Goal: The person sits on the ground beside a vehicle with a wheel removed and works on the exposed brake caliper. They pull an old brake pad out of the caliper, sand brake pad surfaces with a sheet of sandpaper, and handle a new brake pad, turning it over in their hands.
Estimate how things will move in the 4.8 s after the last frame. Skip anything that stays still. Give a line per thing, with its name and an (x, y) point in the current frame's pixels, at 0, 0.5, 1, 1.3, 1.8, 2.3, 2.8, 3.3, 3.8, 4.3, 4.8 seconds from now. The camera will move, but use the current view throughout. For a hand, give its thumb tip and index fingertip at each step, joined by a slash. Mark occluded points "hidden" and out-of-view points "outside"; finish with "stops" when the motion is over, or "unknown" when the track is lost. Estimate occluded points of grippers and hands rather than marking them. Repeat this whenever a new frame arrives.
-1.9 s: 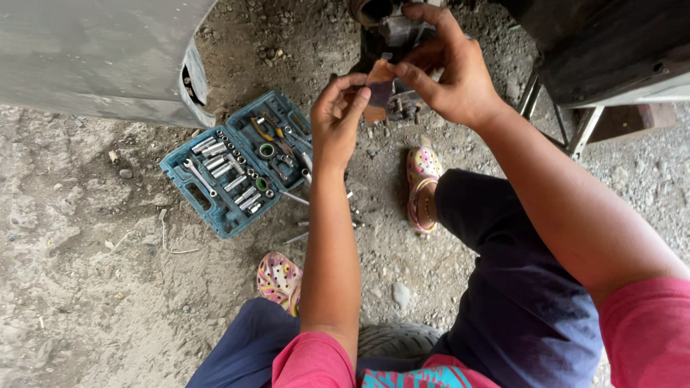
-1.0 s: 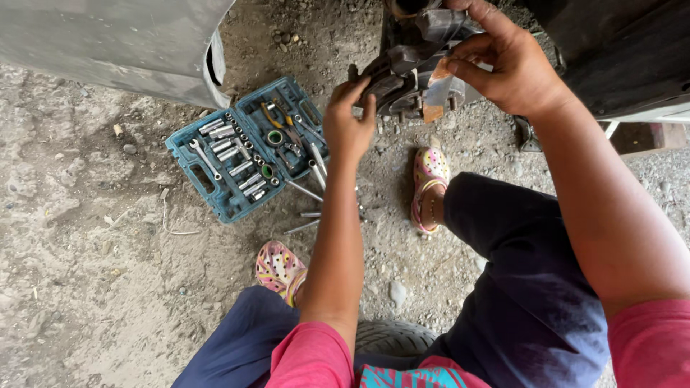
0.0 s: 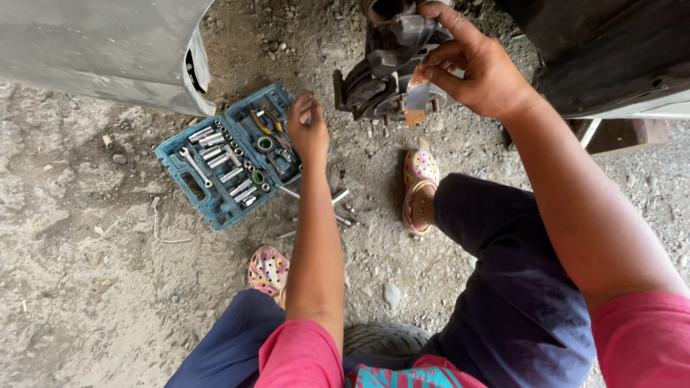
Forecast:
thin rust-stained grey sheet: (416, 96) (418, 97) (418, 96) (419, 97) (419, 97) (419, 97) (419, 94) (425, 91) (434, 87) stops
left hand: (320, 97)/(310, 88) (367, 78)/(329, 88) (369, 77)/(326, 86) (385, 87)/(328, 79) (388, 90)/(340, 77) (373, 102)/(365, 83) (372, 99)/(366, 89) (369, 98)/(363, 84) (365, 92)/(360, 78) (365, 94)/(363, 80) (358, 92)/(356, 78)
right hand: (428, 76)/(427, 8) (429, 75)/(436, 12) (430, 76)/(435, 11) (431, 73)/(435, 14) (433, 74)/(439, 11) (431, 75)/(437, 13) (432, 72)/(435, 7) (436, 71)/(434, 11) (446, 67)/(439, 13) stops

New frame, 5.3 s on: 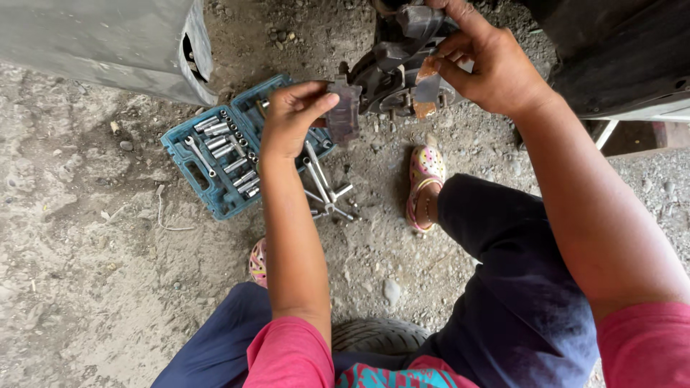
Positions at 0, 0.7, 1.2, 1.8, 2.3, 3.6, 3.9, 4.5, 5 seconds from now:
grey brake pad: (343, 112) (320, 95) (327, 104) (331, 107) (305, 104) (347, 178) (367, 189) (383, 168) (398, 149)
left hand: (332, 99)/(333, 89) (294, 71)/(327, 69) (282, 68)/(353, 48) (282, 70)/(355, 69) (260, 73)/(323, 61) (353, 161)/(347, 149) (372, 181)/(369, 171) (356, 132)/(412, 144) (365, 106)/(424, 121)
right hand: (438, 67)/(433, 0) (436, 62)/(428, 0) (436, 61)/outside (439, 58)/(427, 1) (445, 54)/(430, 4) (443, 61)/(440, 55) (447, 62)/(442, 64) (443, 69)/(443, 61) (438, 75)/outside

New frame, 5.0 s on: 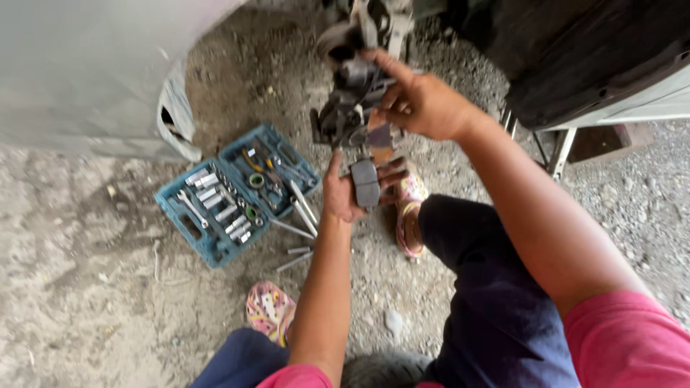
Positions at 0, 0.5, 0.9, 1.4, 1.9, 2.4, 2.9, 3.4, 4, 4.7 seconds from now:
grey brake pad: (365, 183) (382, 188) (380, 182) (349, 162) (340, 167) (349, 159) (346, 154) (341, 145) (365, 153) (370, 165)
thin rust-stained grey sheet: (379, 137) (388, 144) (397, 139) (381, 140) (376, 138) (384, 150) (383, 150) (374, 149) (368, 152) (373, 161)
left hand: (332, 149)/(385, 156) (362, 151)/(395, 145) (379, 160)/(388, 151) (375, 159)/(369, 148) (358, 162)/(352, 152) (314, 139)/(352, 129) (356, 149)/(340, 136) (326, 141)/(318, 124) (372, 150)/(358, 115) (366, 164)/(364, 115)
right hand: (383, 118)/(366, 46) (393, 125)/(378, 50) (400, 120)/(382, 50) (389, 117)/(372, 55) (391, 120)/(373, 58) (387, 130)/(373, 53) (389, 129)/(370, 53) (382, 130)/(367, 54) (373, 116)/(369, 58) (378, 129)/(369, 57)

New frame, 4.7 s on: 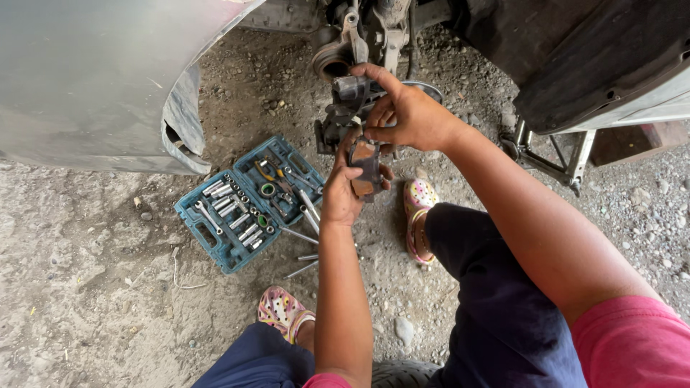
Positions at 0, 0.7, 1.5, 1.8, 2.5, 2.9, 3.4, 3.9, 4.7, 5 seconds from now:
left hand: (357, 172)/(357, 124) (352, 160)/(365, 138) (349, 171)/(355, 137) (358, 171)/(357, 132) (364, 183)/(359, 133) (347, 178)/(363, 138) (352, 174)/(363, 136) (358, 163)/(353, 134) (361, 175)/(338, 125) (353, 175)/(348, 130)
right hand: (368, 138)/(354, 69) (369, 145)/(353, 70) (359, 147)/(352, 72) (359, 145)/(352, 70) (357, 140)/(356, 70) (366, 135)/(355, 70) (364, 140)/(355, 70) (368, 178)/(354, 65) (357, 149)/(349, 67) (362, 149)/(350, 68)

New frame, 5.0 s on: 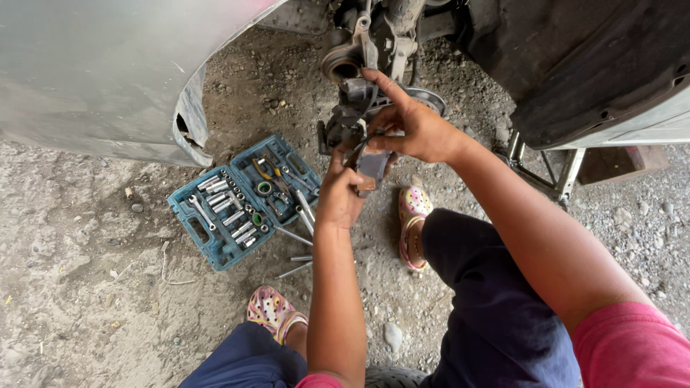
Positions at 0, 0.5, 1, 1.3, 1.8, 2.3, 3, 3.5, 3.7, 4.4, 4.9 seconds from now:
left hand: (360, 175)/(357, 130) (343, 170)/(358, 167) (354, 178)/(363, 160) (346, 189)/(364, 157) (354, 183)/(363, 158) (360, 174)/(364, 158) (346, 162)/(352, 152) (350, 170)/(356, 159) (360, 172)/(359, 155) (347, 160)/(363, 148) (387, 161)/(362, 146)

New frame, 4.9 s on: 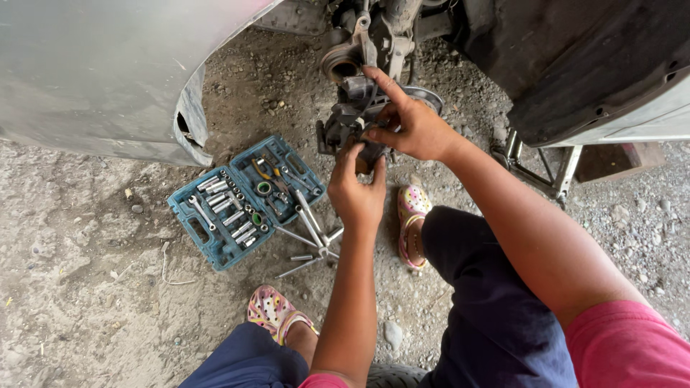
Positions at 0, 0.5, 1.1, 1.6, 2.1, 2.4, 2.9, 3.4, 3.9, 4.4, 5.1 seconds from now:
grey brake pad: (369, 154) (379, 170) (369, 180) (373, 240) (368, 249) (367, 246) (364, 252) stops
left hand: (386, 158)/(361, 143) (364, 171)/(387, 161) (368, 188)/(372, 185) (374, 232)/(378, 241) (368, 243)/(365, 251) (373, 249)/(363, 255) (310, 97)/(311, 92) (335, 108)/(340, 112) (332, 102)/(338, 98) (339, 104)/(346, 105) (335, 108)/(344, 104)
right hand: (369, 140)/(368, 65) (378, 115)/(371, 69) (380, 129)/(378, 80) (378, 129)/(378, 80) (379, 130)/(381, 83) (379, 130)/(378, 81) (372, 122)/(361, 64) (369, 124)/(357, 68) (375, 118)/(360, 68) (377, 114)/(362, 67) (376, 109)/(364, 68)

